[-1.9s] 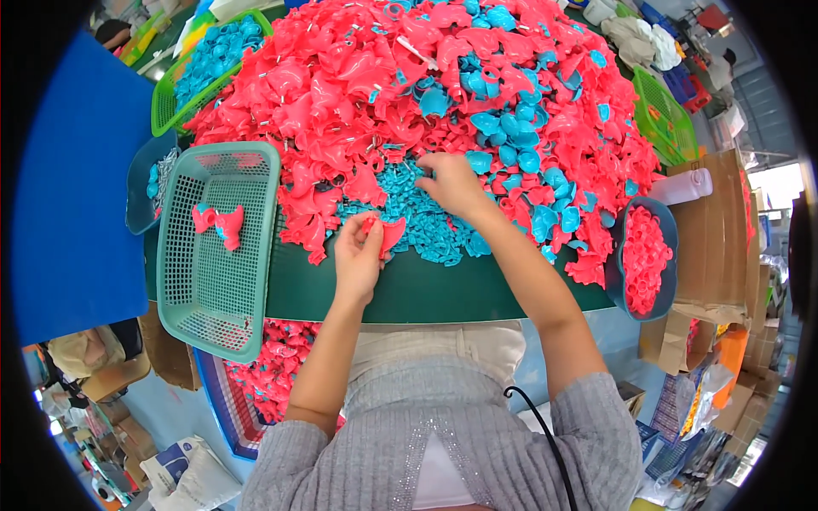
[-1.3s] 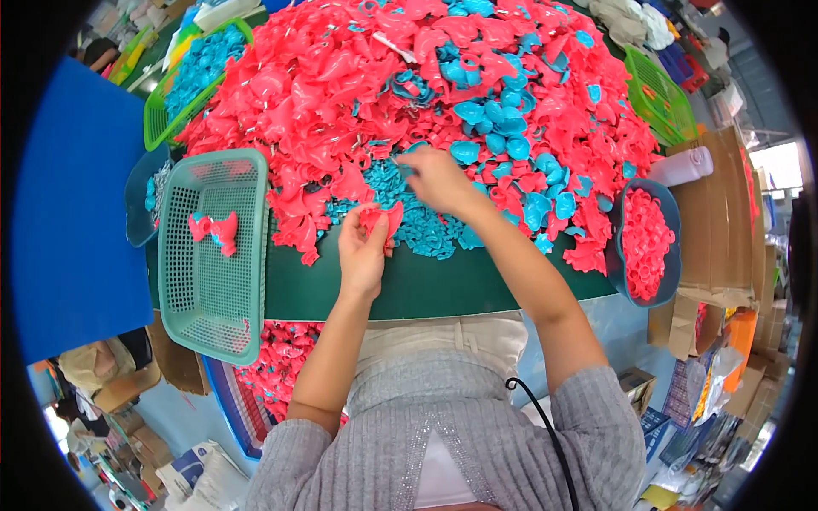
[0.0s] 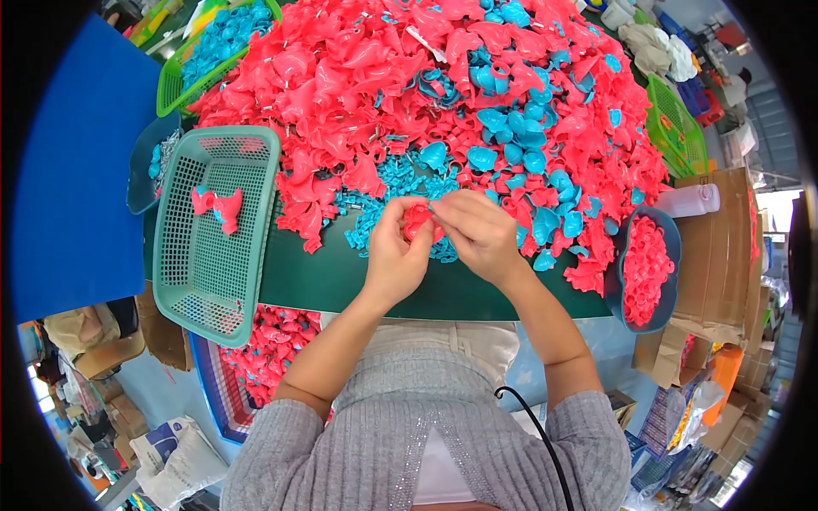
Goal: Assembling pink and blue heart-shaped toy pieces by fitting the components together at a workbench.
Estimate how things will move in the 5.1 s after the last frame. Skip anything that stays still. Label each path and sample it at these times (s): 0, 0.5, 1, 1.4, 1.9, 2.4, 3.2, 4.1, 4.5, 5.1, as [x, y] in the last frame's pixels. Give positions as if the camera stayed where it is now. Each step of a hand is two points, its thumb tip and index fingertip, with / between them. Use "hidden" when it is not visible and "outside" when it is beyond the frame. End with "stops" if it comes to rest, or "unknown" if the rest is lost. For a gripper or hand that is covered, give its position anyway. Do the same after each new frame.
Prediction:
pink toy body half-shell: [419, 222] [383, 219] [394, 216] [421, 212] [421, 215] [396, 219] [419, 246] [439, 251] [431, 244] [407, 221]
small blue toy insert: [429, 207] [384, 204] [393, 193] [418, 199] [419, 201] [392, 208] hidden hidden [430, 224] hidden
blue ribbed oval piece: [435, 156] [433, 150] [413, 201] [418, 226] [415, 228] [409, 236] [401, 248] [418, 250] [412, 245] [385, 214]
small metal pin: hidden hidden hidden hidden hidden hidden [415, 226] [426, 227] [414, 219] [382, 195]
left hand: [430, 224]/[425, 207] [391, 224]/[383, 208] [365, 196]/[398, 190] [381, 201]/[419, 187] [379, 204]/[420, 188] [370, 212]/[393, 201] [433, 268]/[418, 230] [447, 273]/[441, 232] [401, 220]/[431, 223] [413, 203]/[412, 194]
right hand: [439, 219]/[438, 204] [417, 172]/[426, 170] [422, 212]/[423, 213] [428, 238]/[428, 228] [424, 241]/[426, 236] [401, 235]/[403, 220] [424, 226]/[417, 212] [444, 220]/[448, 203] [527, 172]/[543, 158] [566, 174]/[562, 170]

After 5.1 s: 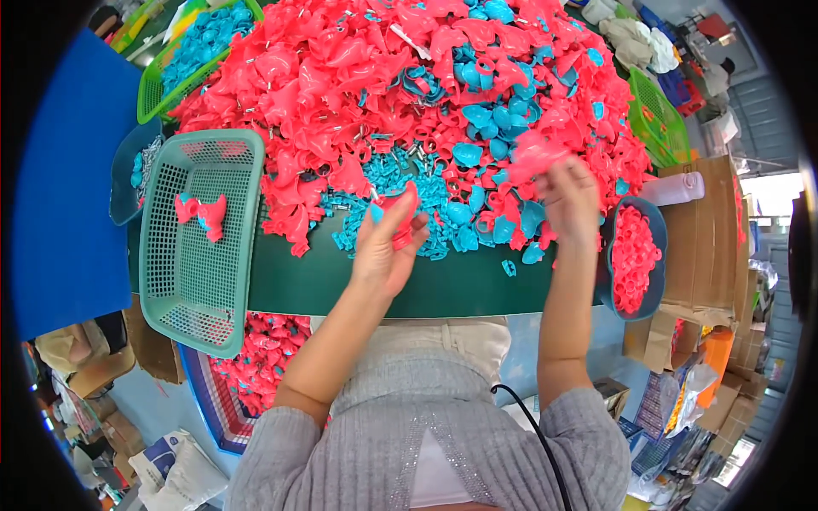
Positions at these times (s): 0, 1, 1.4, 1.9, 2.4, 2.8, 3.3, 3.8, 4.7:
pink toy body half-shell: [400, 220] [424, 229] [428, 232] [430, 233] [426, 236] [434, 237] [434, 234] [432, 242] [421, 237]
small blue toy insert: hidden hidden hidden hidden hidden [445, 228] [445, 224] [444, 231] [425, 228]
blue ribbed oval piece: [377, 213] [414, 231] [418, 235] [422, 234] [415, 240] [415, 250] [415, 246] hidden hidden
small metal pin: [374, 194] [417, 201] [421, 203] [425, 203] [423, 210] [428, 223] [429, 223] [429, 233] [408, 224]
matching pink toy half-shell: [537, 156] [439, 233] [443, 236] [445, 237] [440, 236] [442, 245] [442, 240] [438, 250] [428, 246]
left hand: [406, 201]/[404, 192] [376, 199]/[426, 197] [381, 206]/[435, 202] [384, 205]/[436, 204] [424, 227]/[439, 212] [453, 256]/[442, 221] [451, 243]/[440, 215] [449, 243]/[437, 220] [415, 238]/[427, 222]
right hand: [556, 169]/[552, 165] [431, 264]/[436, 215] [434, 267]/[441, 217] [438, 267]/[444, 218] [436, 270]/[437, 221] [469, 232]/[459, 203] [466, 217]/[457, 202] [464, 220]/[455, 209] [445, 222]/[441, 213]

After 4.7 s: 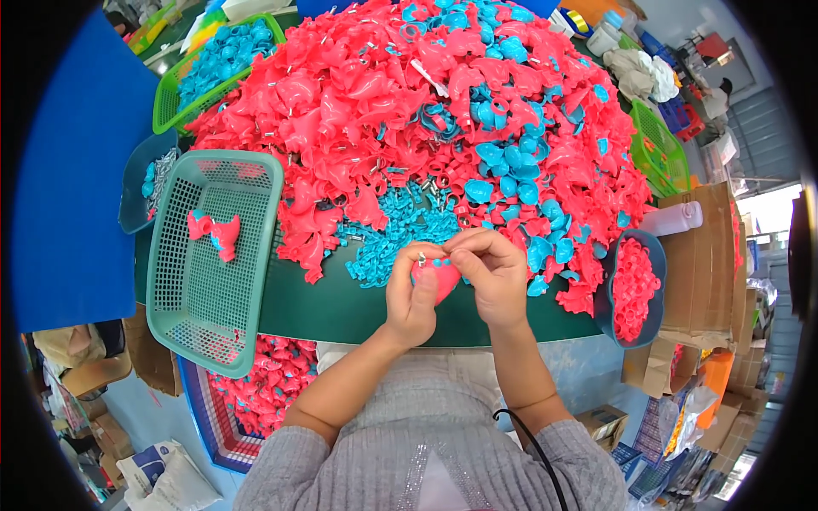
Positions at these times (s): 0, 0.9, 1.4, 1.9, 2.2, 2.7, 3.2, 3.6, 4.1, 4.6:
pink toy body half-shell: [433, 272] [445, 255] [411, 249] [420, 246] [421, 264] [407, 260] [380, 246] [402, 212] [406, 216] [412, 217]
small blue toy insert: [437, 263] [453, 245] hidden hidden hidden hidden hidden hidden hidden hidden
small metal pin: [422, 259] [435, 242] [381, 242] [399, 233] [402, 245] [381, 248] [374, 224] [368, 206] hidden hidden
matching pink toy half-shell: [440, 281] [451, 263] [417, 249] [427, 245] [428, 258] [415, 258] [383, 244] [406, 210] [409, 213] [415, 215]
small pink ring collar: hidden hidden hidden hidden hidden hidden hidden [457, 210] [424, 242] [439, 248]
left hand: [429, 274]/[439, 257] [451, 265]/[442, 234] [388, 243]/[412, 237] [413, 238]/[421, 231] [424, 264]/[427, 236] [401, 246]/[410, 241] [356, 229]/[382, 237] [377, 195]/[404, 204] [381, 201]/[412, 208] [378, 203]/[422, 212]
right hand: [457, 258]/[453, 249] [471, 248]/[461, 225] [416, 278]/[416, 237] [429, 275]/[431, 227] [439, 280]/[430, 239] [410, 294]/[418, 237] [470, 212]/[465, 207] [456, 230]/[464, 220] [424, 258]/[436, 235] [432, 269]/[450, 234]

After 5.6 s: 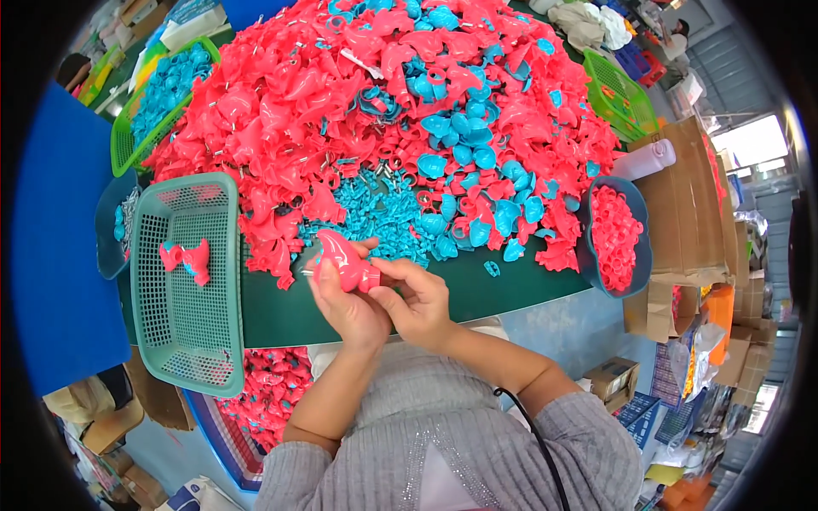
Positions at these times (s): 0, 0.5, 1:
pink toy body half-shell: [340, 261] [375, 237] [365, 326]
small metal pin: [307, 272] [339, 233] hidden
matching pink toy half-shell: [343, 258] [381, 237] [369, 334]
small pink ring collar: [369, 277] [397, 255] hidden
left hand: [324, 261]/[344, 251] [365, 224]/[362, 218] [381, 325]/[368, 306]
right hand: [373, 290]/[373, 263] [381, 271]/[396, 224] [379, 334]/[386, 291]

